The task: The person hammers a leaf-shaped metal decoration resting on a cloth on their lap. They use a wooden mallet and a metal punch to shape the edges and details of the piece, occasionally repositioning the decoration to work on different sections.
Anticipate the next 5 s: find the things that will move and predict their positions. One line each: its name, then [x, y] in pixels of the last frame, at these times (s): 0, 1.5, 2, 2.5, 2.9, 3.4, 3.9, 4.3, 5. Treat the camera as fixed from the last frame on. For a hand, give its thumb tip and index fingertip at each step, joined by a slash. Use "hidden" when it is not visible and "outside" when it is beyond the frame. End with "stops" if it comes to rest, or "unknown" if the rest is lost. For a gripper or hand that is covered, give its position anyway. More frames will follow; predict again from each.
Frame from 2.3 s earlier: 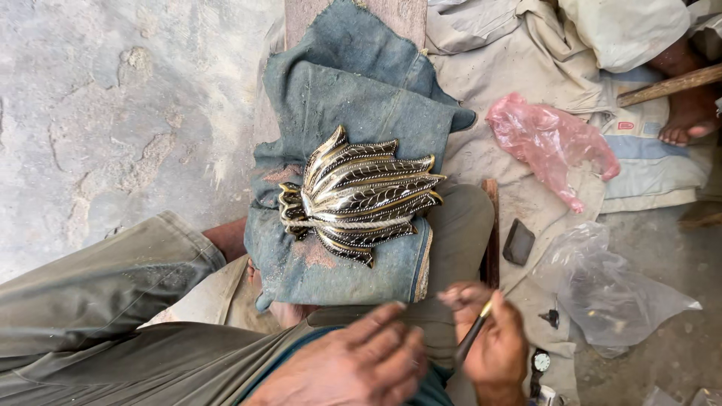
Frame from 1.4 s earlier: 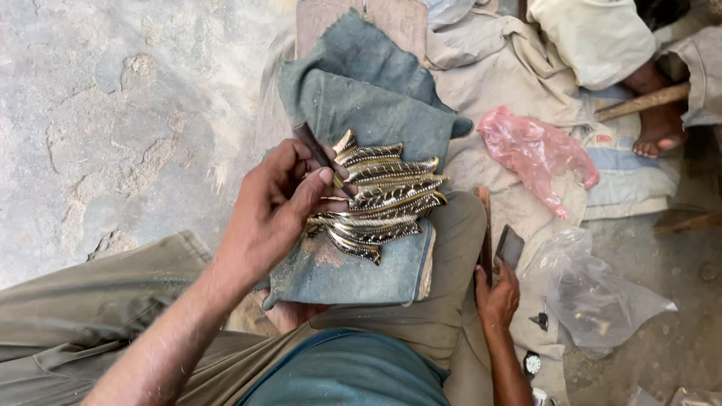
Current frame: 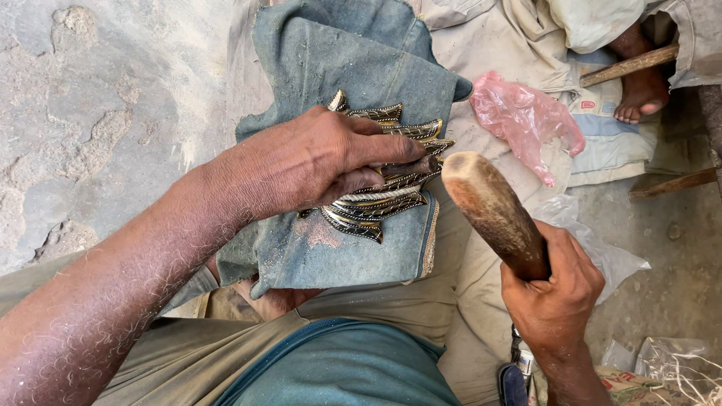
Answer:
metal punch: [404, 168] [404, 178] [415, 173] [415, 183] [411, 171] [420, 154] [417, 171] stops
wooden mallet stick: [502, 223] [523, 223] [555, 227] [538, 257] [572, 253] [577, 245] [507, 210] [477, 214] [476, 208]
left hand: [390, 183]/[431, 150] [389, 176]/[434, 153] [391, 180]/[431, 162] [378, 169]/[435, 170] [393, 186]/[435, 160] [400, 173]/[427, 147] [386, 174]/[427, 152] [392, 182]/[437, 161] [387, 179]/[428, 154]
right hand: [508, 254]/[526, 229] [492, 245]/[509, 229] [469, 285]/[499, 250] [467, 284]/[491, 265] [469, 283]/[489, 284] [491, 282]/[521, 249] [479, 254]/[497, 243] [485, 244]/[502, 215] [474, 241]/[493, 211]

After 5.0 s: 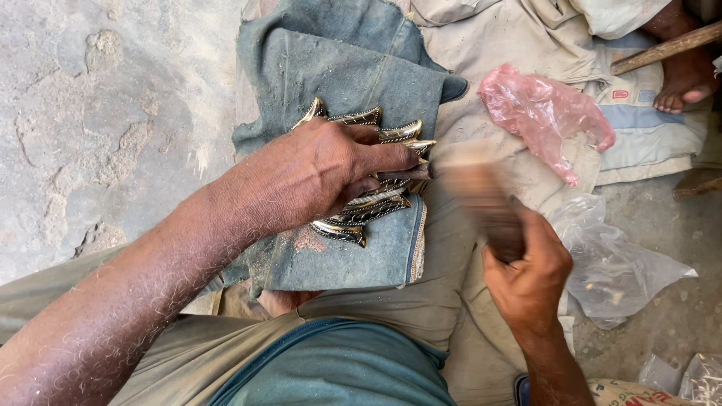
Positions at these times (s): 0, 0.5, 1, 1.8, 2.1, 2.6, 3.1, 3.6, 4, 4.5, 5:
metal punch: [402, 174] [400, 171] [397, 165] [395, 175] [393, 175] [398, 174] [395, 176] [397, 173] [400, 172] [388, 177] [387, 165]
wooden mallet stick: [485, 210] [495, 207] [539, 185] [534, 209] [496, 204] [488, 187] [557, 182] [482, 192] [493, 201] [515, 203] [560, 216]
left hand: [376, 185]/[417, 157] [374, 172]/[416, 150] [368, 165]/[404, 146] [374, 185]/[402, 160] [371, 184]/[415, 158] [378, 182]/[413, 153] [378, 183]/[410, 156] [378, 183]/[415, 154] [375, 184]/[413, 154] [364, 172]/[413, 152] [368, 181]/[398, 143]
right hand: [483, 244]/[501, 213] [479, 243]/[493, 216] [490, 224]/[510, 197] [493, 242]/[506, 226] [484, 245]/[502, 221] [478, 229]/[494, 202] [477, 213]/[502, 186] [484, 233]/[496, 208] [484, 238]/[497, 211] [482, 237]/[502, 221] [491, 253]/[534, 206]

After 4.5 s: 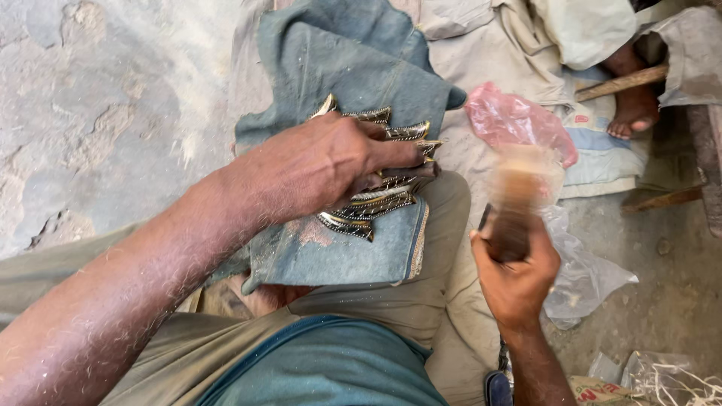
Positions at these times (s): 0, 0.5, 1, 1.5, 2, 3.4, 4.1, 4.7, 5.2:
metal punch: [405, 173] [408, 160] [409, 173] [411, 158] [407, 156] [405, 164] [400, 166] [402, 149] [411, 153]
wooden mallet stick: [514, 208] [558, 221] [491, 213] [514, 233] [508, 199] [569, 202] [534, 187] [551, 182] [501, 185]
left hand: [382, 166]/[431, 150] [388, 174]/[421, 140] [390, 184]/[423, 162] [391, 170]/[421, 141] [384, 170]/[414, 141] [374, 175]/[415, 143] [379, 177]/[405, 155] [385, 171]/[405, 139] [395, 169]/[425, 135]
right hand: [481, 238]/[502, 224] [491, 253]/[534, 211] [464, 273]/[492, 255] [470, 263]/[484, 233] [490, 240]/[508, 221] [478, 233]/[503, 219] [485, 228]/[496, 212] [484, 230]/[503, 208] [498, 229]/[519, 202]

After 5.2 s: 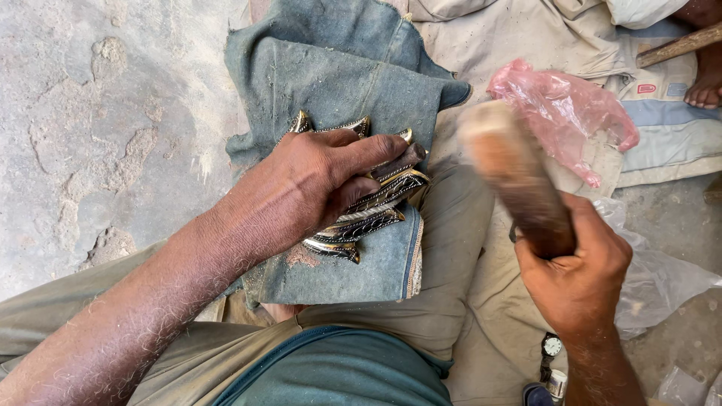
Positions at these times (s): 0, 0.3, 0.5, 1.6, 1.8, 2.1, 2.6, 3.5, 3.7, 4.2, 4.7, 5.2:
metal punch: [396, 165] [399, 170] [399, 169] [398, 168] [398, 168] [396, 169] [396, 173] [397, 169] [395, 184] [389, 170] [392, 149] [418, 165]
wooden mallet stick: [522, 183] [634, 191] [630, 182] [528, 180] [619, 173] [523, 175] [550, 170] [622, 240] [623, 217] [521, 209] [495, 249] [612, 211]
left hand: [379, 183]/[410, 143] [375, 185]/[408, 153] [376, 185]/[404, 155] [374, 193]/[405, 157] [378, 188]/[412, 148] [374, 190]/[407, 152] [379, 190]/[413, 151] [370, 188]/[397, 155] [371, 195]/[402, 166] [374, 177]/[410, 150] [380, 178]/[401, 138] [394, 184]/[422, 148]
right hand: [522, 232]/[545, 202] [533, 227]/[555, 207] [533, 221]/[564, 187] [515, 232]/[519, 208] [519, 226]/[543, 197] [524, 229]/[537, 189] [516, 230]/[528, 197] [515, 244]/[553, 227] [511, 237]/[534, 221] [482, 258]/[495, 241] [473, 268]/[480, 241] [512, 250]/[539, 235]

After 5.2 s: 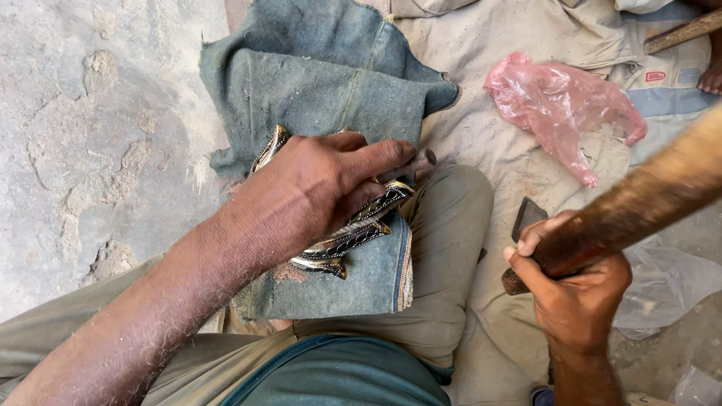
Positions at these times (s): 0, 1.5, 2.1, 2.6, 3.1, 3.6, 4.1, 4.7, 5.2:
metal punch: [406, 169] [400, 163] [399, 162] [397, 156] [393, 157] [392, 158] [391, 166] [301, 144] [391, 171]
wooden mallet stick: [618, 209] [496, 175] [608, 135] [500, 158] [517, 148] [501, 166] [503, 172] [487, 228] [605, 167]
left hand: [382, 190]/[410, 151] [378, 189]/[406, 145] [379, 189]/[403, 147] [381, 185]/[404, 140] [376, 181]/[397, 143] [375, 181]/[400, 137] [369, 184]/[400, 145] [318, 190]/[312, 141] [365, 188]/[397, 147]
right hand: [512, 251]/[540, 235] [525, 228]/[531, 200] [541, 210]/[560, 175] [542, 219]/[545, 182] [526, 216]/[538, 179] [539, 223]/[545, 186] [540, 227]/[551, 203] [454, 271]/[463, 248] [513, 248]/[536, 222]

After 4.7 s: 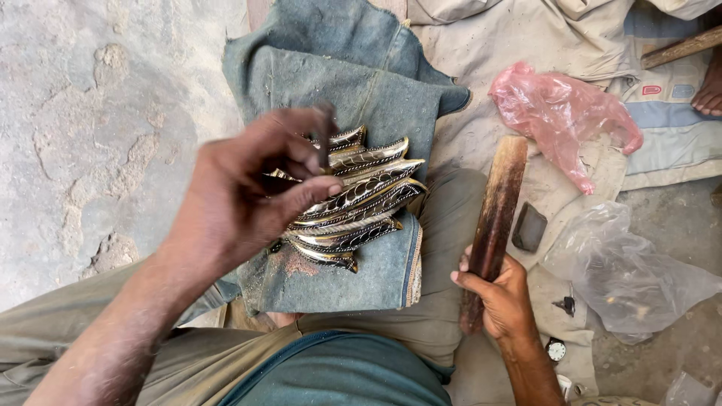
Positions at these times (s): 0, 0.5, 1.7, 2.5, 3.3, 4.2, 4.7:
leaf-shaped brass and black decoration: [347, 203] [347, 203] [347, 203] [365, 225] [355, 213] stops
metal punch: [324, 140] [410, 171] [411, 174] [442, 143] [448, 132] stops
wooden mallet stick: [492, 233] [617, 179] [599, 122] [574, 187] [592, 126] [619, 128] [625, 117]
left hand: [338, 186]/[335, 137] [383, 187]/[418, 148] [392, 196]/[429, 159] [421, 169]/[448, 122] [424, 165]/[454, 111] [422, 168]/[456, 113] [429, 166]/[456, 108]
right hand: [457, 275]/[467, 252] [522, 254]/[546, 230] [516, 201]/[538, 170] [499, 246]/[522, 213] [569, 197]/[584, 173] [587, 216]/[601, 190] [604, 206]/[615, 164]

